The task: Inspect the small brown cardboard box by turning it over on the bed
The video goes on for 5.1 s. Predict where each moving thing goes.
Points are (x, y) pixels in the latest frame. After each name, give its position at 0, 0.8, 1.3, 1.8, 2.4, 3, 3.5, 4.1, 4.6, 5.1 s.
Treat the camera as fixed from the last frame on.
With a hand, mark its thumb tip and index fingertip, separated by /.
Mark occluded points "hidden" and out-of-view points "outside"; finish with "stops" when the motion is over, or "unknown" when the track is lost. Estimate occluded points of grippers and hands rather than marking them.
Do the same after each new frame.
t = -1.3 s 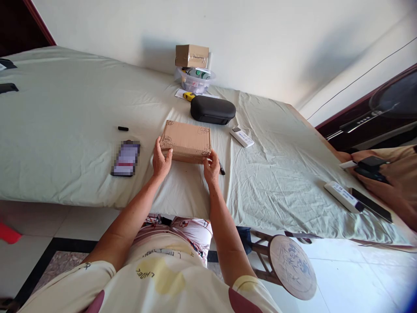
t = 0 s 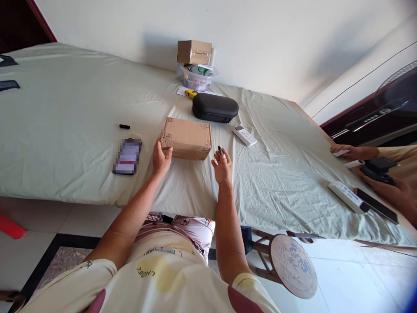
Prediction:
black marker pen: (220, 153) (211, 162) (228, 161) (219, 160) (217, 158) (221, 157) (223, 154) (219, 160) stops
black smartphone: (128, 156) (128, 156) (128, 156) (128, 156) (128, 157) (130, 155) (141, 151) (189, 163) (192, 162) (194, 163)
left hand: (170, 148)/(161, 137) (171, 147)/(160, 137) (170, 147)/(160, 138) (165, 151)/(160, 139) (142, 153)/(126, 140) (138, 162)/(124, 147) (149, 160)/(123, 142) (192, 175)/(181, 156) (191, 171)/(178, 153) (188, 168)/(181, 153)
right hand: (220, 153)/(220, 148) (206, 159)/(205, 157) (224, 157)/(224, 151) (210, 161)/(219, 154) (208, 161)/(216, 154) (216, 158)/(218, 152) (215, 154)/(213, 152) (187, 193)/(184, 188) (190, 187)/(183, 175) (191, 187)/(183, 174)

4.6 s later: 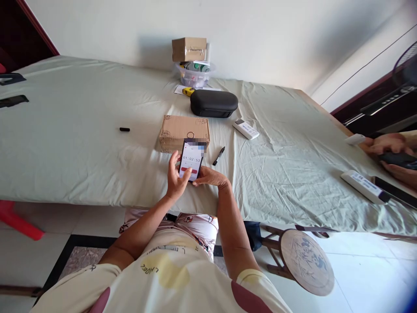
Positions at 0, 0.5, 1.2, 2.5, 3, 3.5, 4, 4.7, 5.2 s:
small brown cardboard box with scribbles: (184, 132) (184, 132) (184, 132) (184, 132) (184, 132) (188, 131) (189, 131) (192, 127) (195, 123)
black marker pen: (218, 156) (218, 156) (218, 156) (226, 150) stops
black smartphone: (191, 160) (193, 160) (186, 161) (133, 156) stops
left hand: (190, 169)/(177, 152) (186, 166)/(179, 152) (198, 176)/(173, 155) (139, 163)/(125, 152) (181, 146)/(173, 129) (181, 148)/(182, 136) (181, 148)/(183, 137) (177, 143)/(177, 136) (179, 146)/(176, 143)
right hand: (191, 185)/(183, 173) (191, 184)/(183, 172) (190, 187)/(183, 178) (213, 152)/(217, 147) (201, 160)/(208, 144) (202, 160)/(204, 148) (204, 159)/(205, 149) (213, 148)/(213, 141) (203, 140)/(209, 126)

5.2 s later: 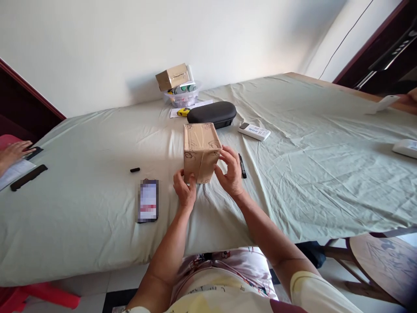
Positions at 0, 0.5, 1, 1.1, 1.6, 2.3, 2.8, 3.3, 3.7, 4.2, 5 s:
small brown cardboard box with scribbles: (201, 152) (197, 149) (197, 150) (197, 149) (198, 149) (201, 147) (194, 157) stops
left hand: (190, 174)/(185, 171) (193, 176)/(183, 167) (192, 176)/(183, 166) (192, 176)/(183, 166) (192, 176)/(184, 167) (210, 184)/(211, 177) (182, 162)/(169, 153) (193, 169)/(180, 162) (199, 171)/(183, 168) (182, 169)/(180, 163) (181, 168)/(169, 163)
right hand: (214, 164)/(216, 148) (209, 176)/(209, 173) (207, 176)/(209, 173) (207, 176)/(209, 174) (208, 177)/(210, 175) (226, 158)/(231, 155) (217, 165)/(218, 162) (217, 165)/(221, 163) (206, 171)/(220, 167) (224, 162)/(222, 160) (224, 160)/(223, 161)

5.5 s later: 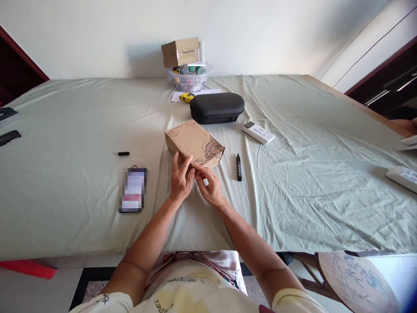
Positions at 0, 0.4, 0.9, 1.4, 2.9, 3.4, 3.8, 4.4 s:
left hand: (192, 169)/(190, 156) (194, 169)/(191, 158) (185, 166)/(185, 156) (173, 162)/(172, 153) (183, 163)/(180, 162) (188, 166)/(185, 167) (186, 163)/(167, 151) (187, 163)/(174, 151)
right hand: (198, 175)/(193, 165) (209, 167)/(204, 157) (216, 162)/(217, 156) (211, 161)/(210, 163) (206, 169)/(206, 162) (211, 164)/(211, 161) (223, 160)/(220, 159) (216, 162)/(216, 161)

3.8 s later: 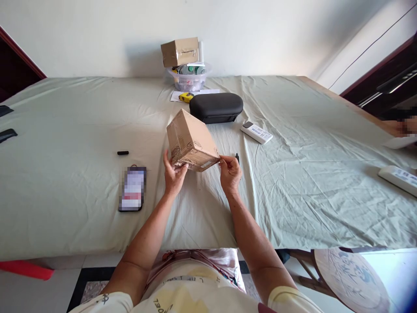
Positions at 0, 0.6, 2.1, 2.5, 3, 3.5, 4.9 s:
small brown cardboard box with scribbles: (192, 142) (193, 145) (193, 145) (189, 141) (193, 141) (202, 141) (193, 143)
left hand: (186, 162)/(167, 150) (187, 162)/(174, 151) (182, 159)/(178, 152) (176, 157)/(176, 153) (176, 158)/(180, 157) (183, 162)/(180, 152) (181, 160)/(180, 152)
right hand: (222, 159)/(219, 158) (216, 161)/(215, 160) (207, 171)/(210, 171) (211, 164)/(213, 163) (216, 161)/(218, 159) (222, 160)/(222, 157) (199, 172)/(206, 170)

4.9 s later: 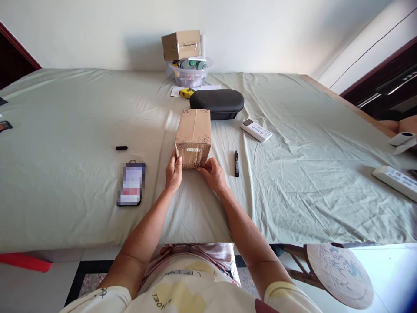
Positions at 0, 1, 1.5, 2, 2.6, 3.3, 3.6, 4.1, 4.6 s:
small brown cardboard box with scribbles: (194, 139) (195, 140) (198, 142) (203, 143) (201, 145) (199, 145) (194, 143) (197, 147) (196, 142)
left hand: (180, 156)/(180, 148) (186, 158)/(166, 144) (195, 163)/(166, 145) (197, 169)/(173, 146) (187, 168)/(173, 143) (185, 161)/(169, 144) (175, 152)/(172, 148) (182, 157)/(167, 142) (197, 167)/(200, 156)
right hand: (198, 168)/(206, 167) (194, 174)/(195, 173) (190, 177)/(188, 177) (191, 175)/(189, 159) (221, 156)/(230, 140) (220, 159)/(227, 144) (219, 157)/(223, 146) (223, 156)/(221, 155) (203, 166)/(198, 154)

